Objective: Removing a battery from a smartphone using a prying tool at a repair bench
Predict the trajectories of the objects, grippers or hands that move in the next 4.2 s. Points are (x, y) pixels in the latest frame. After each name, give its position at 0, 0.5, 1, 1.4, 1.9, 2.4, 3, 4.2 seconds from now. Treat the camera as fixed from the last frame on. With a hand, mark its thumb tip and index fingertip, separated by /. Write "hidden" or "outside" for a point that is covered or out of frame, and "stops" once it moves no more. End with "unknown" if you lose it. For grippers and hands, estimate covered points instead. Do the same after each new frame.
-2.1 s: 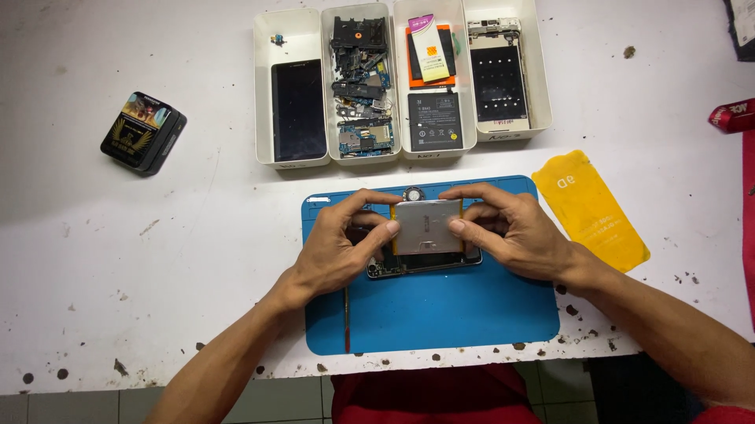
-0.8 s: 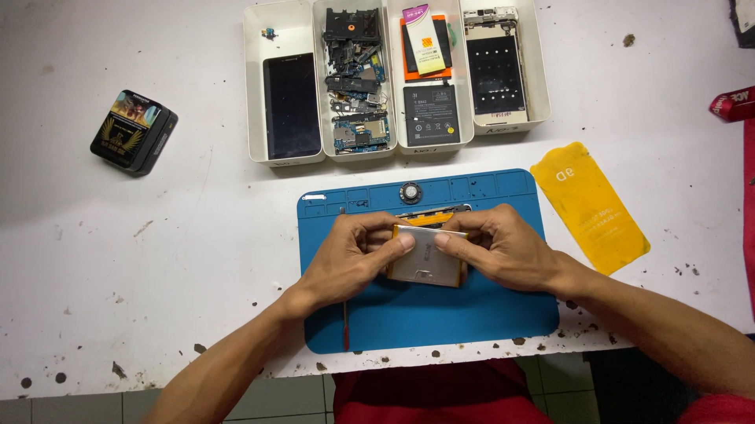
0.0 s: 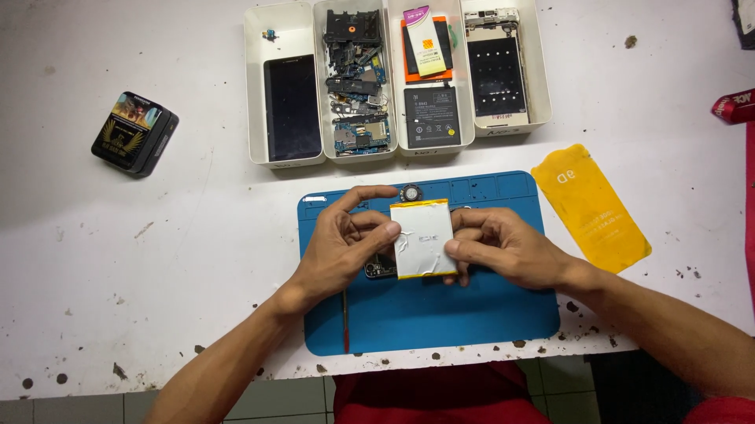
silver phone battery with yellow edges: (423, 239) (423, 243) (425, 247) (426, 246) (418, 249) (424, 260) (424, 258) (425, 231)
left hand: (398, 228)/(400, 194) (395, 228)/(401, 200) (397, 229)/(404, 204) (382, 209)/(385, 218) (418, 248)/(425, 239) (425, 257)/(430, 253) (409, 240)/(414, 249) (402, 241)/(408, 216)
right hand: (448, 249)/(433, 250) (453, 255)/(436, 242) (452, 252)/(440, 240) (454, 251)/(440, 239) (443, 255)/(431, 245) (430, 259)/(430, 263) (433, 255)/(424, 257) (461, 214)/(445, 218)

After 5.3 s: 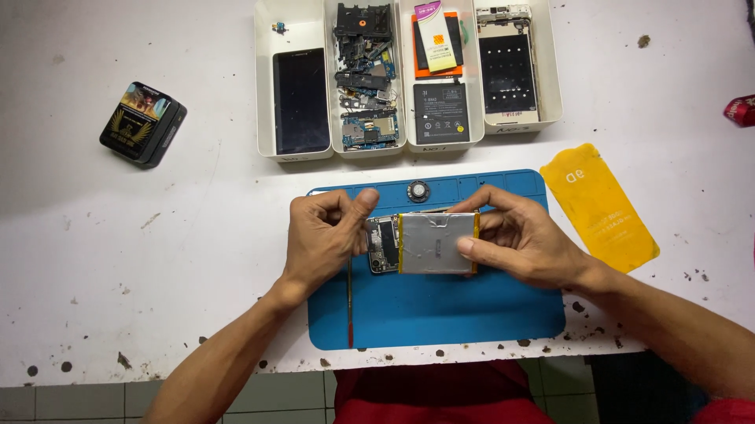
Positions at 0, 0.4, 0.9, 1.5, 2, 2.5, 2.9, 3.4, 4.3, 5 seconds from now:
silver phone battery with yellow edges: (438, 244) (440, 238) (438, 253) (434, 242) (441, 223) (430, 234) (434, 252) (435, 261) (434, 268) (436, 272)
left hand: (377, 190)/(366, 233) (380, 199)/(384, 214) (399, 235)/(406, 223) (432, 273)/(417, 212) (378, 209)/(400, 209) (406, 237)/(409, 224) (422, 257)/(418, 230) (402, 227)/(415, 249) (391, 245)/(405, 242) (392, 253)/(406, 247)
right hand: (463, 248)/(451, 216) (465, 242)/(452, 210) (464, 253)/(445, 222) (456, 248)/(442, 212) (461, 236)/(452, 202) (484, 260)/(448, 193) (451, 244)/(439, 221) (452, 250)/(439, 230) (448, 256)/(432, 237) (447, 259)/(431, 241)

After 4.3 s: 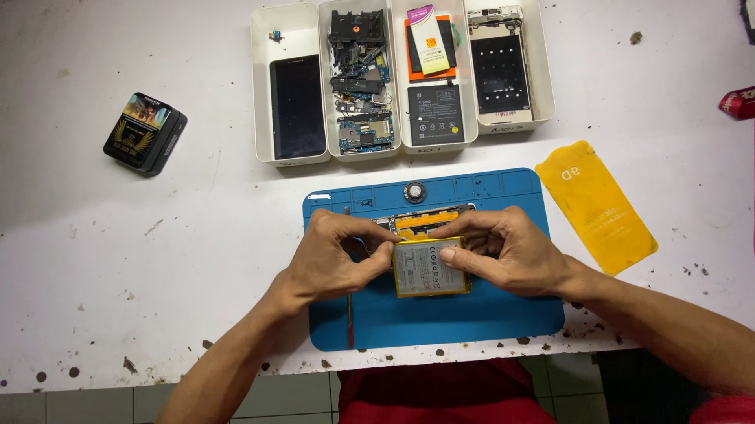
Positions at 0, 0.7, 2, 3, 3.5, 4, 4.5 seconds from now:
silver phone battery with yellow edges: (431, 267) (433, 271) (433, 258) (420, 270) stops
left hand: (387, 246)/(401, 242) (388, 253)/(402, 248) (379, 207)/(390, 240) (407, 261)/(416, 251) (398, 267)/(409, 259) (398, 267)/(411, 258) (407, 265)/(417, 257)

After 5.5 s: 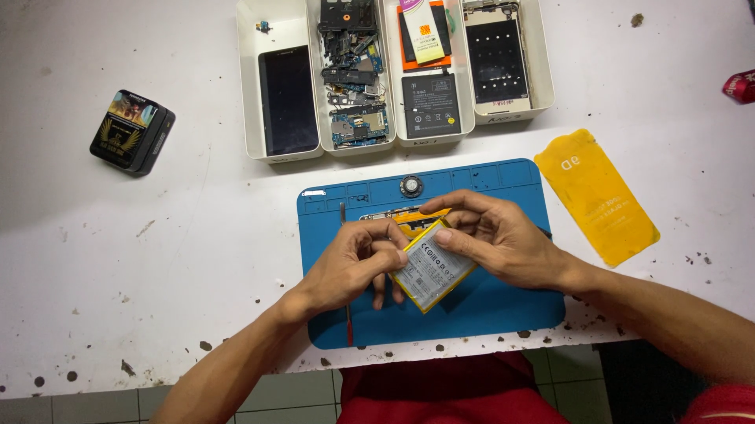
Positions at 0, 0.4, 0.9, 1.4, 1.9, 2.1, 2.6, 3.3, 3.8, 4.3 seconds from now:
silver phone battery with yellow edges: (433, 265) (432, 252) (404, 229) (419, 237) (404, 258) (398, 257) (397, 268) (396, 258) stops
thin metal prying tool with red tip: (349, 318) (349, 318) (349, 318) (349, 318) (349, 318) (336, 272) (334, 292) (459, 228) (456, 240) (423, 264)
left hand: (405, 258)/(413, 262) (408, 258)/(418, 251) (389, 246)/(393, 229) (406, 260)/(404, 246) (352, 277)/(333, 288) (343, 278)/(335, 291) (340, 287)/(331, 307) (384, 287)/(389, 225) (391, 289)/(387, 227) (389, 291)/(393, 231)
right hand: (443, 235)/(424, 206) (453, 225)/(430, 196) (454, 259)/(442, 180) (434, 274)/(426, 199) (422, 292)/(409, 223) (419, 297)/(400, 221) (436, 270)/(427, 233) (472, 208)/(455, 218) (467, 240)/(436, 228) (469, 270)/(435, 249)

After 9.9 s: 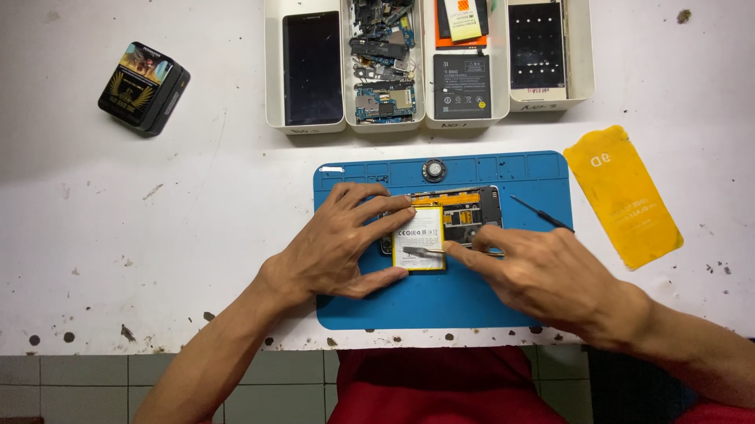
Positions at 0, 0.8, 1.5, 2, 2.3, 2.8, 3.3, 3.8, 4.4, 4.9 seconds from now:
thin metal prying tool with red tip: (440, 252) (446, 247) (448, 253) (449, 231) (432, 255) (431, 247) (430, 234) (431, 214) (432, 244) (429, 246)
left hand: (406, 274)/(414, 213) (406, 274)/(415, 214) (406, 273)/(415, 212) (407, 274)/(416, 214) (406, 273)/(411, 195) (407, 273)/(405, 181) (407, 276)/(406, 181) (408, 275)/(400, 176) stops
right hand: (481, 269)/(446, 240) (488, 263)/(454, 238) (493, 267)/(455, 245) (487, 248)/(453, 221) (497, 262)/(440, 242) (489, 254)/(439, 236) (483, 242)/(436, 223) (468, 223)/(436, 205) (487, 245)/(436, 230) (479, 244)/(436, 231)

